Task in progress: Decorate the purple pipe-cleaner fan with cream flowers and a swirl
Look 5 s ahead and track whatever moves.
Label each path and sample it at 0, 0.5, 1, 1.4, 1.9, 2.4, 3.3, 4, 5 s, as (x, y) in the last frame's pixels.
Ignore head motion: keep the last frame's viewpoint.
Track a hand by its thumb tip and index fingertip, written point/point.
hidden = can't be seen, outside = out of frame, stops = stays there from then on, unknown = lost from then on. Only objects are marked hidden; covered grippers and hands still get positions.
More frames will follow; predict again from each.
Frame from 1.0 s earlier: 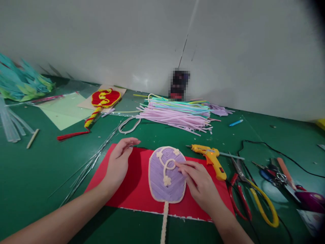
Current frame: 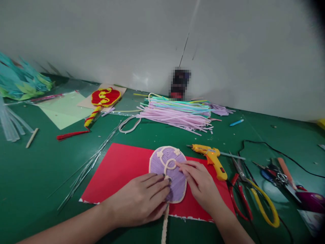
yellow hot glue gun: (210, 155) (210, 155) (210, 155) (210, 155) (212, 153) (216, 157) (206, 163) (203, 162) (203, 163)
left hand: (165, 203)/(172, 193) (159, 183)/(166, 176) (158, 181)/(166, 175) (162, 185)/(169, 175) (164, 192)/(173, 172) (165, 194)/(174, 178) (164, 191)/(174, 174) (166, 192)/(174, 177) (168, 189)/(175, 174)
right hand: (186, 174)/(177, 165) (184, 174)/(176, 165) (184, 175)/(176, 166) (198, 168)/(189, 161) (211, 159)/(218, 160) (218, 165)/(222, 163) (204, 175)/(213, 169) (203, 175)/(208, 168) (206, 176)/(208, 169)

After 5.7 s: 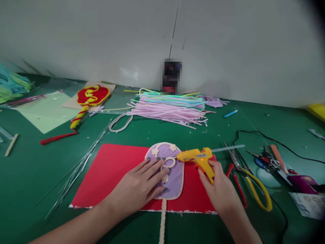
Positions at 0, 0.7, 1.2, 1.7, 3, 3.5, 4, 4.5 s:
yellow hot glue gun: (201, 158) (205, 160) (206, 162) (207, 164) (218, 159) stops
right hand: (203, 170)/(206, 165) (207, 174)/(209, 168) (208, 176)/(211, 169) (206, 179)/(212, 171) (185, 184)/(178, 174) (182, 183)/(176, 176) stops

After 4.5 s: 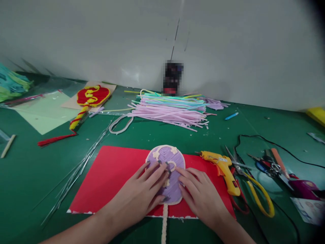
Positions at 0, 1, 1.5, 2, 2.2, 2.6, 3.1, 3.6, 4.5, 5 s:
yellow hot glue gun: (221, 163) (219, 159) (219, 149) stops
right hand: (183, 186)/(178, 181) (225, 171)/(227, 171) (193, 158)/(191, 160) (174, 160)/(179, 162) (173, 161)/(179, 161) (174, 160)/(179, 161) (173, 161)/(180, 162) (174, 161)/(180, 162) (173, 161)/(179, 161) (182, 157)/(181, 159)

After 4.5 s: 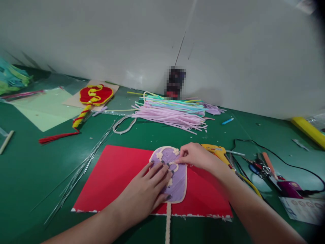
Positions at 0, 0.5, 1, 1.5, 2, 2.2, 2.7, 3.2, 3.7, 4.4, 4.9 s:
purple pipe-cleaner fan with cream decorations: (173, 177) (173, 177) (173, 177) (171, 173) (172, 160) (170, 159) (170, 158) (170, 158) (170, 159) (170, 163) (166, 155)
left hand: (169, 196)/(173, 176) (168, 196)/(174, 176) (167, 188)/(175, 172) (158, 147)/(152, 133) (175, 156)/(167, 147) (171, 153)/(165, 145) (168, 152)/(162, 143) (169, 152)/(162, 143) (172, 156)/(165, 146) (172, 158)/(165, 146) (168, 150)/(160, 140)
right hand: (175, 162)/(181, 162) (185, 158)/(184, 160) (183, 160)/(183, 155) (187, 154)/(186, 150) (197, 148)/(187, 145) (189, 150)/(181, 146) (186, 155)/(181, 148) (185, 156)/(181, 148) (187, 153)/(181, 145) (181, 157)/(177, 150) (185, 153)/(177, 149)

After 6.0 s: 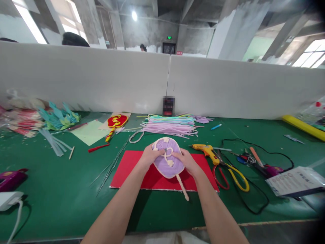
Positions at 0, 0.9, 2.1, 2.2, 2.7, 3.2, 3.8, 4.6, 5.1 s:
purple pipe-cleaner fan with cream decorations: (169, 159) (168, 153) (168, 155) (167, 154) (167, 156) (167, 157) (167, 150) (167, 155) (168, 156)
left hand: (166, 151)/(163, 145) (168, 148)/(165, 144) (167, 151)/(164, 147) (166, 149)/(163, 146) (161, 144)/(148, 134) (165, 148)/(154, 134) (164, 145)/(162, 142) (167, 150)/(164, 146) (167, 150)/(163, 144)
right hand: (172, 153)/(170, 150) (175, 148)/(172, 147) (174, 148)/(172, 146) (173, 150)/(171, 146) (172, 152)/(171, 147) (171, 152)/(169, 147) (174, 148)/(173, 143) (174, 149)/(172, 147) (174, 149)/(173, 148)

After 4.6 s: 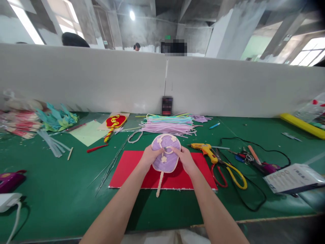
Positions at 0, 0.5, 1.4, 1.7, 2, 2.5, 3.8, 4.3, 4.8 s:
purple pipe-cleaner fan with cream decorations: (166, 155) (166, 156) (163, 154) (163, 154) (166, 150) (167, 149) (167, 149) (157, 151) (143, 155)
left hand: (165, 150)/(162, 145) (165, 150)/(162, 144) (164, 148)/(160, 143) (164, 147)/(160, 143) (166, 149)/(162, 143) (165, 147)/(163, 145) (164, 146)/(160, 142) (159, 143)/(160, 146) (160, 151)/(156, 154)
right hand: (172, 148)/(170, 147) (172, 149)/(171, 147) (170, 149)/(168, 146) (170, 151)/(169, 147) (172, 148)/(171, 145) (173, 148)/(173, 142) (183, 140)/(172, 143) (188, 140)/(174, 145) (184, 143)/(181, 145)

